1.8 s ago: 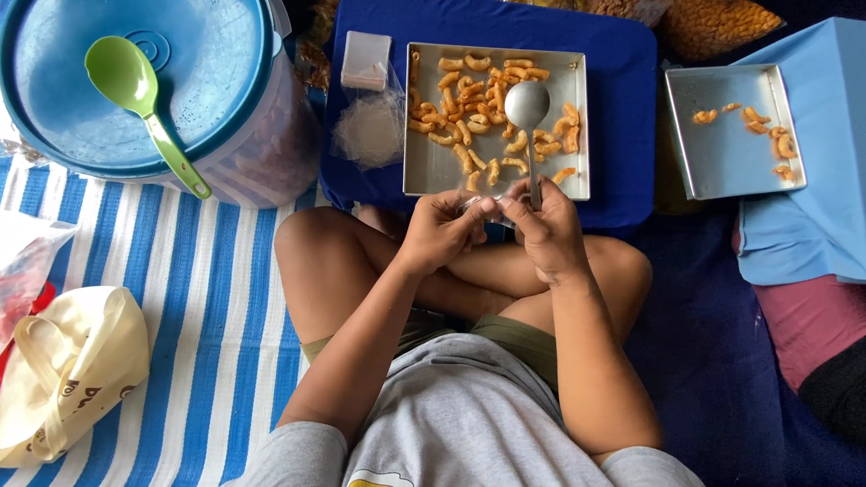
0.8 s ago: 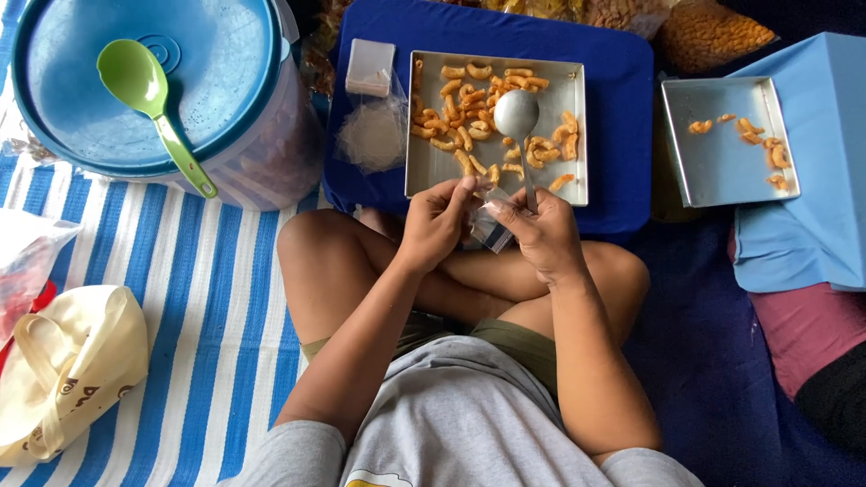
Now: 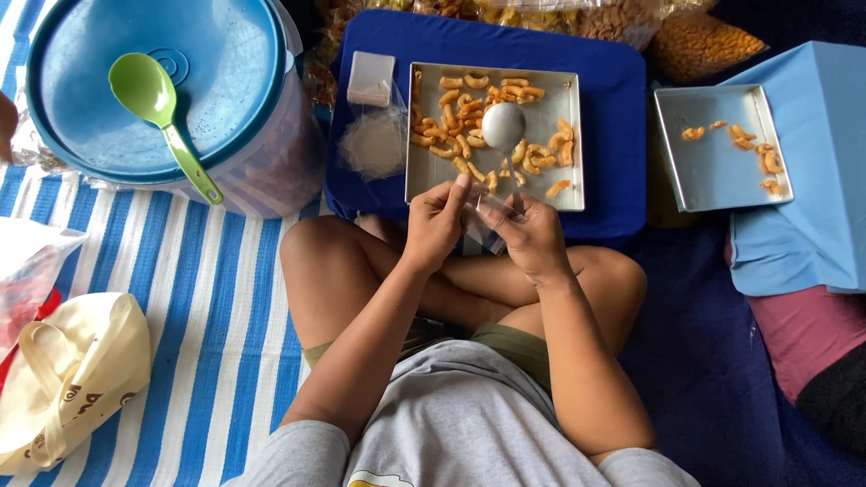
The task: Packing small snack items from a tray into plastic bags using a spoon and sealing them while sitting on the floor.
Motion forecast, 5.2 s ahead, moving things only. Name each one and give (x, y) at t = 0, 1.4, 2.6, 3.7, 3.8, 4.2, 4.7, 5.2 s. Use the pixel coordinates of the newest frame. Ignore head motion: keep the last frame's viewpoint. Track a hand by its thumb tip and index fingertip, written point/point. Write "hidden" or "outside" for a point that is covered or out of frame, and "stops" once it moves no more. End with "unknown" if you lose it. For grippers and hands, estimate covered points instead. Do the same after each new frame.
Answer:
metal spoon: (507, 149) (487, 154) (456, 205) (541, 153) (530, 156) (526, 174) (585, 158) (559, 136)
small clear plastic bag: (484, 221) (487, 214) (483, 245) (403, 196) (387, 195) (377, 205) (396, 213) (416, 223)
left hand: (467, 175)/(479, 203) (481, 188)/(479, 200) (484, 267)/(492, 231) (421, 195)/(410, 191) (412, 192)/(399, 191) (407, 197)/(392, 205) (423, 205)/(407, 206) (435, 215)/(423, 211)
right hand: (475, 206)/(494, 221) (477, 198)/(506, 212) (484, 241)/(498, 224) (551, 185)/(555, 185) (552, 186)/(554, 184) (553, 194)/(554, 186) (621, 176)/(616, 169) (585, 156)/(581, 149)

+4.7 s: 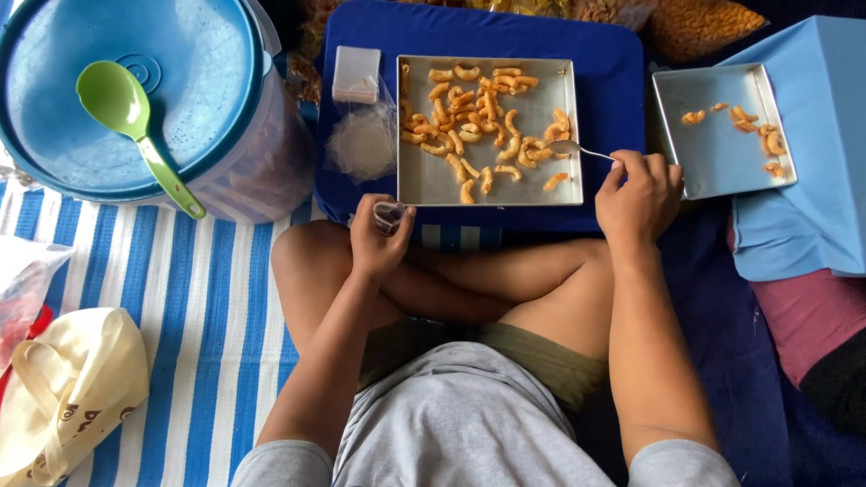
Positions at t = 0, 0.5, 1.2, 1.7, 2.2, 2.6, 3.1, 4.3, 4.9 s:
metal spoon: (582, 150) (554, 129) (501, 123) (525, 133) (537, 109) (529, 122) (505, 144) (522, 156) (494, 160)
small clear plastic bag: (387, 218) (408, 227) (405, 227) (407, 228) (414, 228) (423, 199) (429, 175) (464, 171) (480, 179)
left hand: (414, 208)/(398, 210) (428, 218)/(414, 214) (427, 218)/(414, 214) (428, 220)/(414, 217) (435, 220)/(421, 218) (444, 194)/(429, 191) (444, 181)/(426, 171) (472, 189)/(459, 161) (482, 194)/(474, 162)
right hand: (619, 168)/(614, 161) (581, 148)/(577, 141) (525, 125)/(530, 125) (551, 141)/(556, 140) (560, 119)/(564, 118) (551, 129)/(556, 128) (531, 145)/(534, 141) (558, 150)/(560, 155) (519, 143)/(534, 148)

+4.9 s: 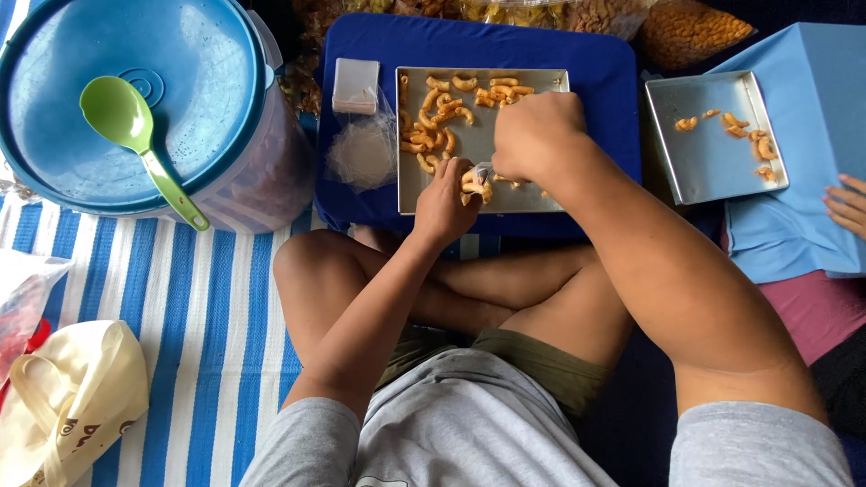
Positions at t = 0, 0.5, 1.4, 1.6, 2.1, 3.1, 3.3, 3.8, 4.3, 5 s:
metal spoon: (487, 166) (491, 150) (483, 136) (507, 126) (505, 112) (489, 123) (487, 130) (481, 135) (490, 136) (488, 143)
small clear plastic bag: (474, 185) (458, 171) (439, 166) (413, 161) (395, 176) (426, 164) (437, 169) (440, 164) stops
left hand: (476, 200)/(468, 170) (472, 189)/(455, 154) (454, 184)/(449, 169) (432, 178)/(418, 170) (407, 192)/(400, 179) (428, 184)/(420, 167) (442, 185)/(437, 171) (444, 173)/(441, 150) (438, 174)/(433, 150) (428, 170)/(433, 153)
right hand: (510, 150)/(524, 155) (528, 125)/(545, 121) (524, 136)/(520, 131) (539, 137)/(539, 132) (527, 126)/(526, 122) (535, 134)/(529, 127) (535, 139)/(530, 131) (531, 145)/(521, 141) (551, 146)/(535, 139) (540, 151)/(526, 147)

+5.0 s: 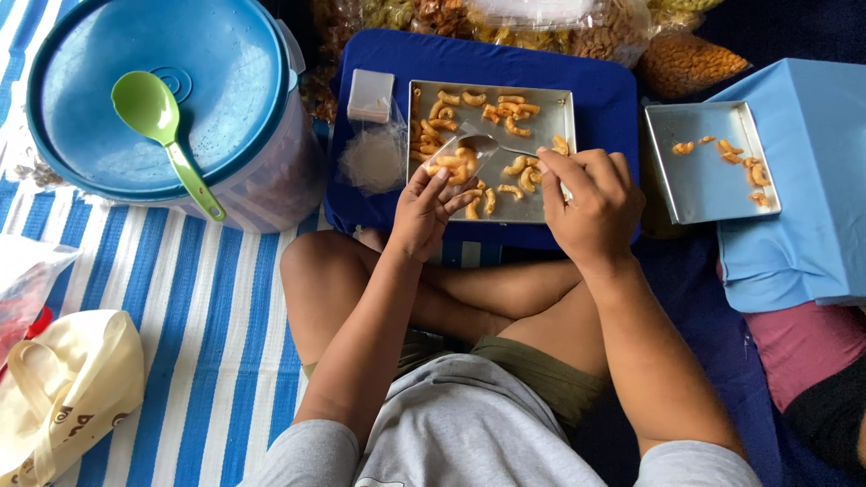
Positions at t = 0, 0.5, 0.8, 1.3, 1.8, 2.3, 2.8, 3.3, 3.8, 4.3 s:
metal spoon: (505, 149) (524, 148) (496, 135) (481, 97) (447, 116) (454, 116) (498, 133) (502, 139) (500, 133) (494, 155)
small clear plastic bag: (453, 164) (415, 170) (397, 171) (386, 170) (386, 171) (392, 171) (441, 165) (464, 164) (452, 157) (449, 170)
left hand: (441, 174)/(446, 157) (398, 180)/(405, 169) (381, 178)/(388, 170) (373, 178)/(378, 173) (371, 179)/(377, 172) (379, 177)/(382, 170) (423, 176)/(429, 173) (445, 170)/(456, 155) (433, 167)/(442, 153) (434, 170)/(443, 159)
right hand: (555, 160)/(542, 155) (551, 161)/(551, 156) (521, 144)/(521, 140) (511, 112)/(505, 105) (479, 121)/(469, 118) (487, 124)/(475, 120) (542, 141)/(539, 133) (538, 149)/(535, 143) (540, 146)/(536, 140) (538, 160)/(530, 156)

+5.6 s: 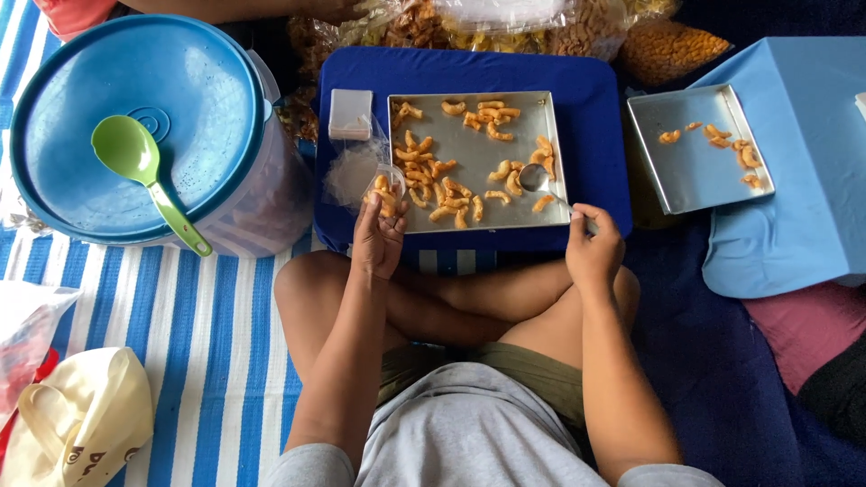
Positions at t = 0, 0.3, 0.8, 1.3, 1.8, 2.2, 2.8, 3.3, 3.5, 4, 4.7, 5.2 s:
metal spoon: (552, 193) (518, 205) (509, 182) (479, 178) (514, 172) (499, 210) (500, 185) stops
small clear plastic bag: (387, 191) (400, 194) (420, 187) (429, 188) (423, 189) (442, 209) (526, 263) (717, 186) (729, 183) (682, 180) stops
left hand: (374, 198)/(381, 186) (390, 198)/(394, 186) (408, 192)/(411, 176) (422, 192)/(429, 177) (413, 193)/(417, 176) (428, 211)/(434, 195) (502, 266)/(509, 255) (506, 284)/(514, 276) (490, 284)/(497, 276) (426, 250)/(428, 267) (520, 343)/(520, 290) (354, 191)/(343, 178)
right hand: (573, 217)/(570, 210) (532, 234)/(536, 220) (532, 212)/(532, 197) (521, 191)/(510, 182) (535, 207)/(537, 195) (513, 246)/(530, 231) (540, 249)/(541, 249) (730, 182)/(728, 185) (744, 191)/(742, 193) (696, 219)/(722, 211) (507, 232)/(479, 215) (502, 266)/(491, 254)

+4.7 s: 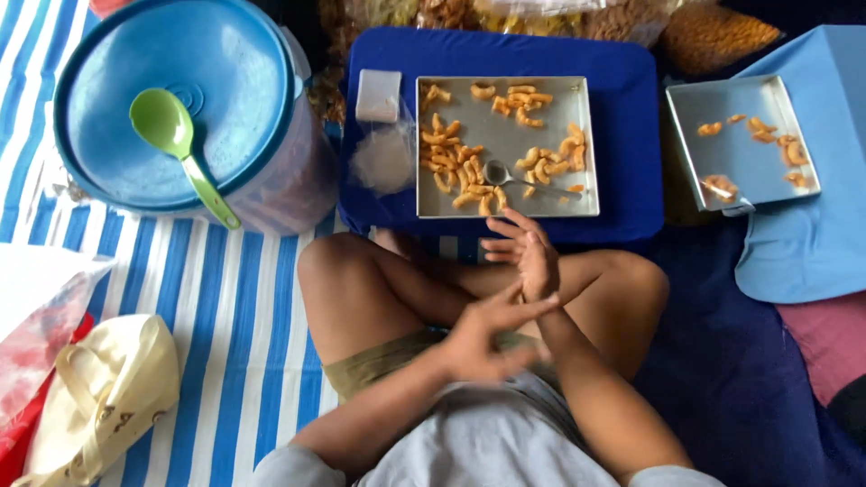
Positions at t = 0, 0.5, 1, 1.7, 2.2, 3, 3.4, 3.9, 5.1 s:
small clear plastic bag: hidden hidden (386, 154) (395, 155) (384, 158) (454, 204) (497, 194) (498, 172) (478, 176)
left hand: (540, 355)/(544, 300) (379, 182)/(368, 168) (368, 171)/(369, 171) (387, 158)/(374, 154) (364, 165)/(357, 176) (441, 183)/(431, 148) (485, 200)/(481, 167) (503, 193)/(502, 198) (491, 186)/(492, 193)
right hand: (535, 233)/(506, 213) (528, 266)/(517, 252) (520, 271)/(506, 261) (518, 273)/(502, 268) (514, 272)/(499, 268) (493, 226)/(475, 202) (528, 192)/(519, 192) (523, 204)/(517, 204) (511, 204)/(507, 205)

